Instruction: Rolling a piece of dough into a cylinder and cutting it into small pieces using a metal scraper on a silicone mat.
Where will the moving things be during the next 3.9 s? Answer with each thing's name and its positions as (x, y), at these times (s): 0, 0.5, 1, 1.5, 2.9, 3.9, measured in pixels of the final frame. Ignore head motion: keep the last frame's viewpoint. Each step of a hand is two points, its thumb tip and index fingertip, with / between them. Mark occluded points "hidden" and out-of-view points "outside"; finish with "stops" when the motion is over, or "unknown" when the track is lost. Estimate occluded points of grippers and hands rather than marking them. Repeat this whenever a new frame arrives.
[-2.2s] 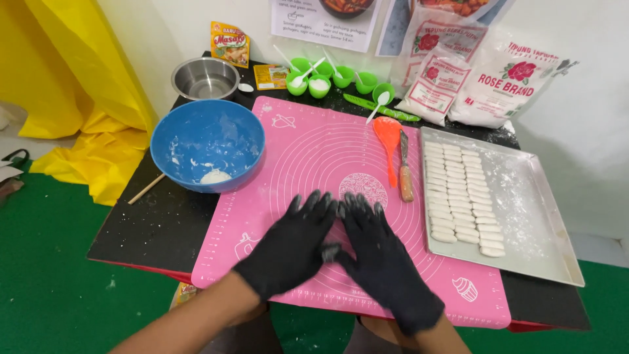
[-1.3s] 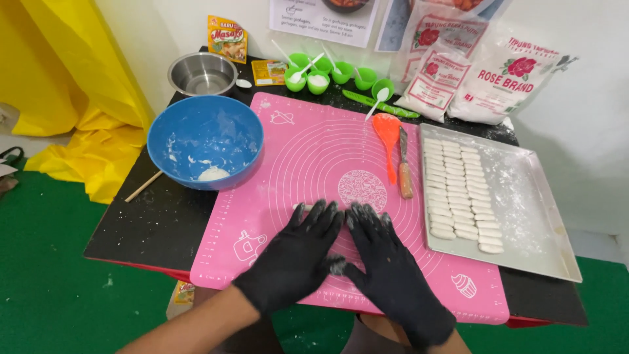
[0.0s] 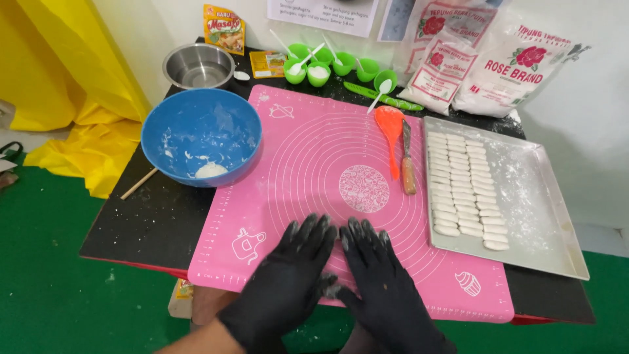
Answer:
white dough cylinder: (336, 216) (334, 212) (338, 195) hidden (343, 193) (343, 203)
left hand: (333, 275)/(333, 229) (326, 255)/(334, 213) (336, 224)/(337, 185) (335, 230)/(339, 189) (336, 214)/(341, 177) (328, 235)/(326, 187)
right hand: (331, 282)/(342, 233) (334, 262)/(345, 215) (332, 225)/(340, 185) (336, 233)/(346, 193) (337, 219)/(344, 180) (358, 239)/(373, 191)

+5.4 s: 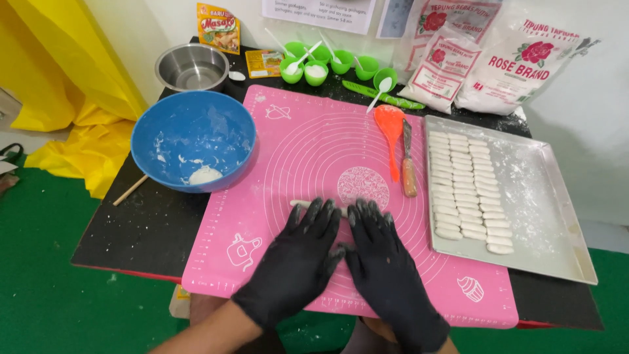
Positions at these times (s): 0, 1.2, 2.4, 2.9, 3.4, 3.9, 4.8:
metal scraper with wooden handle: (407, 158) (425, 138) (401, 139) (388, 158) (385, 164) (380, 165) (380, 158)
left hand: (342, 249)/(341, 212) (336, 154)/(347, 137) (339, 171)/(345, 164) (344, 196)/(355, 180) (346, 213)/(360, 189) (346, 217)/(362, 194) (337, 183)/(347, 175)
right hand: (349, 247)/(351, 210) (423, 142)/(438, 123) (384, 154)/(382, 153) (377, 174)/(377, 174) (376, 180)/(376, 176) (371, 181)/(371, 174) (369, 178)/(368, 171)

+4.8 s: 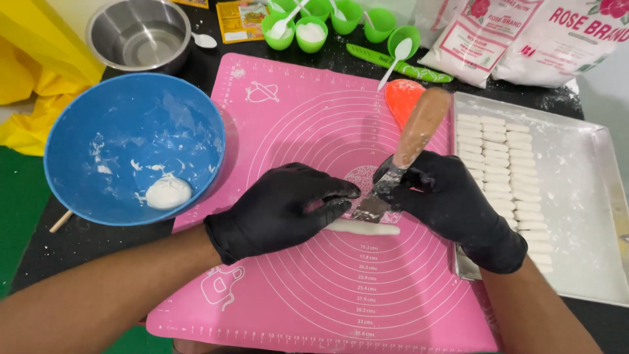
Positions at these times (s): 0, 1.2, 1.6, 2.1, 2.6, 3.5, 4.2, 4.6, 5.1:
metal scraper with wooden handle: (400, 165) (378, 174) (361, 180) (368, 169) (361, 174) (329, 194) (412, 140) (411, 165) (404, 197)
left hand: (341, 205)/(355, 193) (333, 199)/(341, 200) (337, 214)/(342, 204) (336, 184)/(339, 166) (331, 193)/(340, 176) (295, 146)/(322, 143) (336, 184)/(342, 179) (341, 200)/(347, 195) (348, 228)/(354, 217)
right hand: (383, 191)/(382, 181) (365, 208)/(371, 186) (359, 211)/(370, 195) (354, 200)/(358, 183) (351, 204)/(355, 177) (339, 214)/(339, 213) (381, 178)/(393, 152) (385, 182)/(398, 150) (389, 223)/(394, 197)

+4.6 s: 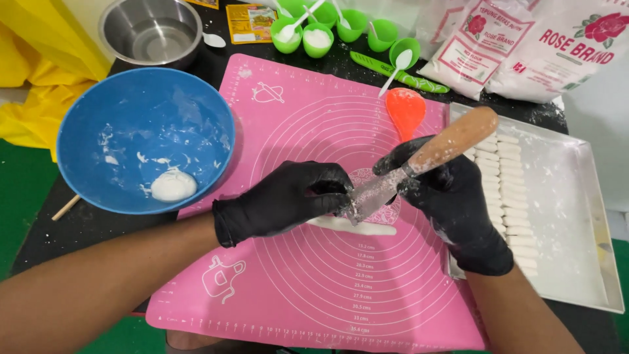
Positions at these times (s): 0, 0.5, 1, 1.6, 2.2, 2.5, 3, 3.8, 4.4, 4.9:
metal scraper with wooden handle: (413, 167) (405, 198) (403, 202) (399, 214) (396, 218) (398, 206) (383, 209) (370, 213) (388, 184) (363, 198)
white dough cylinder: (340, 224) (339, 224) (340, 226) (342, 225) (341, 223) (327, 224) stops
left hand: (345, 198)/(350, 194) (352, 225)/(357, 215) (350, 247)/(361, 227) (351, 251)/(364, 224) (355, 230)/(359, 219) (347, 204)/(348, 206) (342, 203)/(338, 209) (345, 206)/(336, 210) (332, 172)/(337, 173) (326, 179)/(307, 195)
right hand: (388, 182)/(401, 153) (389, 222)/(395, 197) (385, 222)/(392, 208) (379, 240)/(385, 226) (377, 238)/(379, 230) (380, 225)/(381, 216) (355, 228)/(365, 221) (346, 227)/(348, 221) (365, 196)/(371, 169) (349, 206)/(346, 199)

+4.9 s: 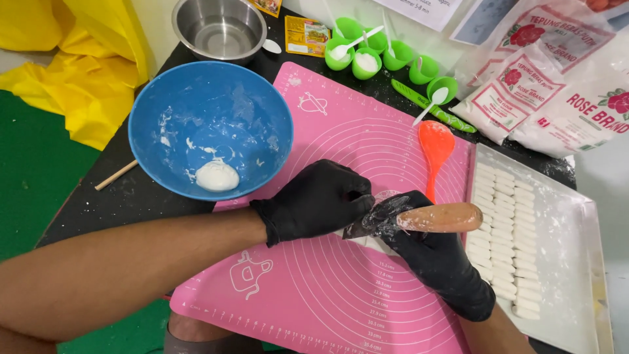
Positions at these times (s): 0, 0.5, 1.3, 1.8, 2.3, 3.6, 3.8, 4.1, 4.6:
metal scraper with wooden handle: (401, 220) (397, 224) (383, 221) (426, 199) (446, 185) (469, 172) (459, 178) (457, 182) (442, 191)
left hand: (368, 196)/(347, 208) (369, 194)/(348, 204) (363, 189)/(344, 198) (378, 177)/(383, 176) (389, 201)/(392, 195) (398, 218)/(407, 212) stops
right hand: (386, 225)/(383, 218) (383, 231)/(380, 220) (371, 228)/(363, 228) (392, 204)/(416, 180) (428, 190)/(444, 174) (459, 168)/(463, 170) (449, 176)/(453, 176) (450, 177)/(451, 176) (436, 193)/(435, 185)

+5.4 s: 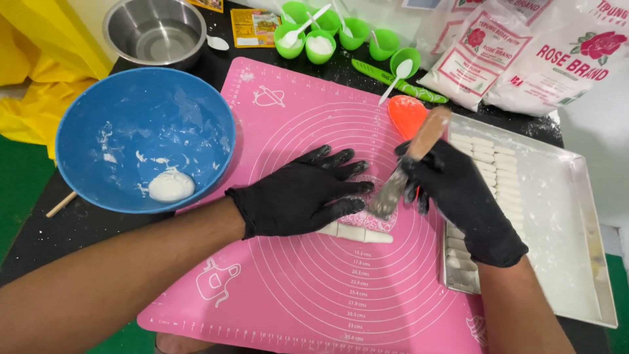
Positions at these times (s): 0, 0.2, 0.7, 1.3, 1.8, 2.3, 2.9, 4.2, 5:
metal scraper with wooden handle: (411, 160) (421, 149) (414, 157) (399, 170) (430, 152) (422, 157) (415, 160) (391, 198) (421, 172)
small white dough piece: (378, 237) (378, 237) (378, 237) (378, 237) (378, 237) (378, 237) (378, 237) (375, 260) (396, 232)
left hand: (358, 206)/(375, 191) (358, 197)/(364, 190) (357, 197)/(360, 192) (356, 202)/(367, 190) (354, 204)/(369, 183) stops
right hand: (405, 161)/(405, 154) (416, 148)/(417, 139) (412, 156)/(411, 146) (401, 168)/(398, 158) (422, 149)/(422, 152) (415, 154)/(413, 160) (413, 161)/(406, 155) (393, 201)/(384, 194) (417, 174)/(409, 167)

